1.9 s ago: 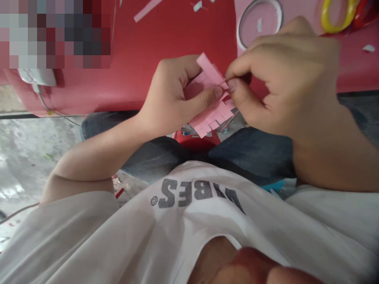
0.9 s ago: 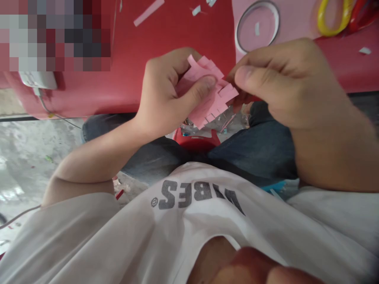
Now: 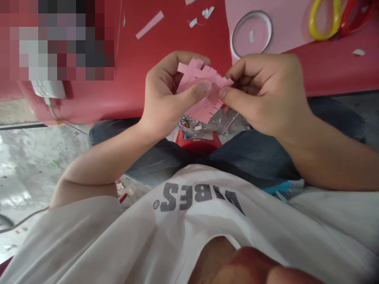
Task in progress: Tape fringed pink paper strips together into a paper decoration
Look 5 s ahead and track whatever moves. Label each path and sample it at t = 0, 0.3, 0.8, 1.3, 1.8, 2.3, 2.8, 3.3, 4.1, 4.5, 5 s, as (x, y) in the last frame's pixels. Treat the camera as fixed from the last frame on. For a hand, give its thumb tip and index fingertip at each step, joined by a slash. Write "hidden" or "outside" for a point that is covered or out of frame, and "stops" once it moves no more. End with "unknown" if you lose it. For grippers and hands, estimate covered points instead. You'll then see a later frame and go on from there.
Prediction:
fringed woven pink paper piece: (203, 90) (202, 90) (201, 89) (202, 88) (206, 95) (210, 101) (209, 102) (212, 103) stops
left hand: (205, 102)/(204, 68) (208, 94)/(201, 65) (206, 86)/(201, 62) (213, 94)/(208, 54) (219, 102)/(215, 49) (218, 108)/(221, 60) (216, 101)/(224, 61) (213, 91)/(222, 62) (210, 91)/(215, 65) (207, 75)/(216, 65) (214, 90)/(214, 84)
right hand: (207, 99)/(221, 93) (213, 91)/(220, 93) (218, 78)/(223, 91) (231, 83)/(236, 87) (236, 61)/(230, 68) (227, 72)/(225, 81) (224, 80)/(222, 90) (226, 81)/(223, 94) (223, 84)/(224, 93) (221, 85)/(224, 92) (225, 83)/(226, 88)

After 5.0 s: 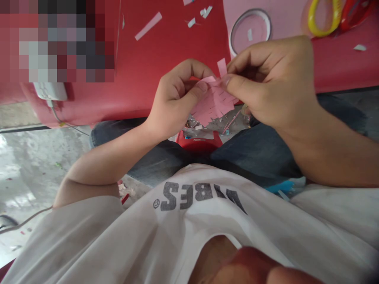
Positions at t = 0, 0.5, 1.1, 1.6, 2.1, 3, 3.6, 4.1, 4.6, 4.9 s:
fringed woven pink paper piece: (212, 100) (210, 103) (207, 104) (204, 83) (210, 73) (214, 99) (210, 88) (211, 88) (210, 85) (209, 85)
left hand: (212, 88)/(212, 83) (212, 80)/(210, 88) (215, 83)/(214, 84) (198, 63)/(204, 69) (211, 76)/(213, 75) (222, 89)/(214, 103) (206, 75)/(206, 87) (212, 80)/(206, 93) (213, 78)/(205, 93) (213, 77)/(208, 92)
right hand: (224, 82)/(225, 86) (222, 81)/(220, 86) (219, 89)/(219, 97) (225, 79)/(219, 78) (232, 72)/(232, 74) (228, 87)/(216, 67) (211, 103)/(217, 67) (225, 94)/(216, 71) (227, 89)/(223, 71) (230, 84)/(228, 79)

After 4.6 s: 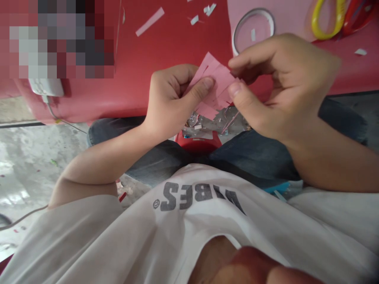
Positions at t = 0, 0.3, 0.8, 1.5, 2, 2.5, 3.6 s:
fringed woven pink paper piece: (213, 85) (213, 85) (212, 87) (216, 104) (215, 105) (212, 82) (205, 86)
left hand: (217, 79)/(208, 94) (217, 77)/(211, 93) (219, 82)/(212, 91) (230, 105)/(207, 112) (229, 99)/(211, 108) (210, 75)/(206, 85) (200, 63)/(188, 91)
right hand: (231, 90)/(227, 72) (234, 85)/(233, 80) (233, 88)/(229, 85) (234, 91)/(227, 89) (232, 92)/(222, 83) (241, 76)/(240, 83) (226, 89)/(228, 97)

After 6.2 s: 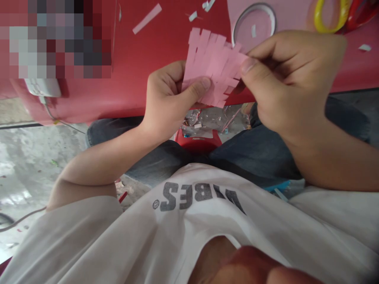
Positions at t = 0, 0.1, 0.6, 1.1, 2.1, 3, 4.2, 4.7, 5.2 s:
fringed woven pink paper piece: (213, 68) (212, 67) (212, 74) (214, 83) (213, 83) (210, 72) (200, 49) (199, 53) (209, 56)
left hand: (212, 82)/(211, 74) (212, 83)/(210, 75) (217, 83)/(212, 81) (221, 93)/(214, 88) (217, 86)/(212, 91) (215, 76)/(208, 79) (202, 58)/(191, 38) (196, 75)/(177, 10) (176, 71)/outside
right hand: (245, 60)/(239, 77) (244, 62)/(239, 80) (250, 68)/(239, 45) (245, 76)/(235, 72) (239, 80)/(230, 81) (239, 70)/(234, 66) (207, 66)/(219, 62) (205, 70)/(221, 67) (210, 67)/(214, 66)

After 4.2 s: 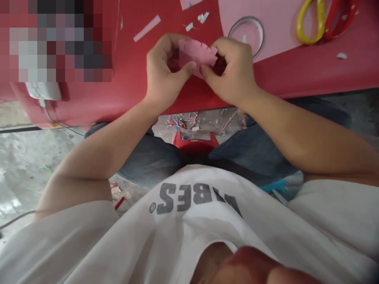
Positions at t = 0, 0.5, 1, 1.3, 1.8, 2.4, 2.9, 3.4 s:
fringed woven pink paper piece: (197, 56) (196, 59) (205, 63) (205, 63) (210, 54) (221, 58) (214, 62) outside
left hand: (199, 64)/(189, 47) (194, 79)/(175, 22) (175, 75)/(163, 3) (163, 69)/(159, 7) (195, 76)/(190, 41) (216, 87)/(197, 28) (211, 82)/(191, 26) outside
right hand: (204, 71)/(214, 68) (202, 75)/(216, 72) (207, 72)/(210, 71) (212, 72)/(219, 70) (210, 77)/(225, 76) (220, 73)/(229, 75) (215, 65)/(229, 71) outside

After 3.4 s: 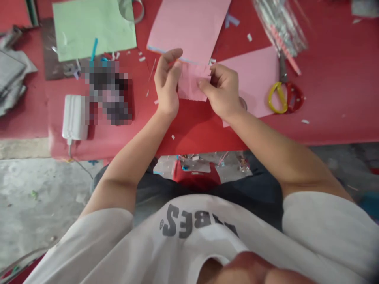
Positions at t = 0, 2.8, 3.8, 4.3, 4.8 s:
fringed woven pink paper piece: (193, 81) (202, 93) (201, 101) stops
left hand: (177, 71)/(180, 59) (206, 86)/(202, 92) (209, 98)/(203, 100) (206, 95)/(203, 100) (215, 84)/(211, 89)

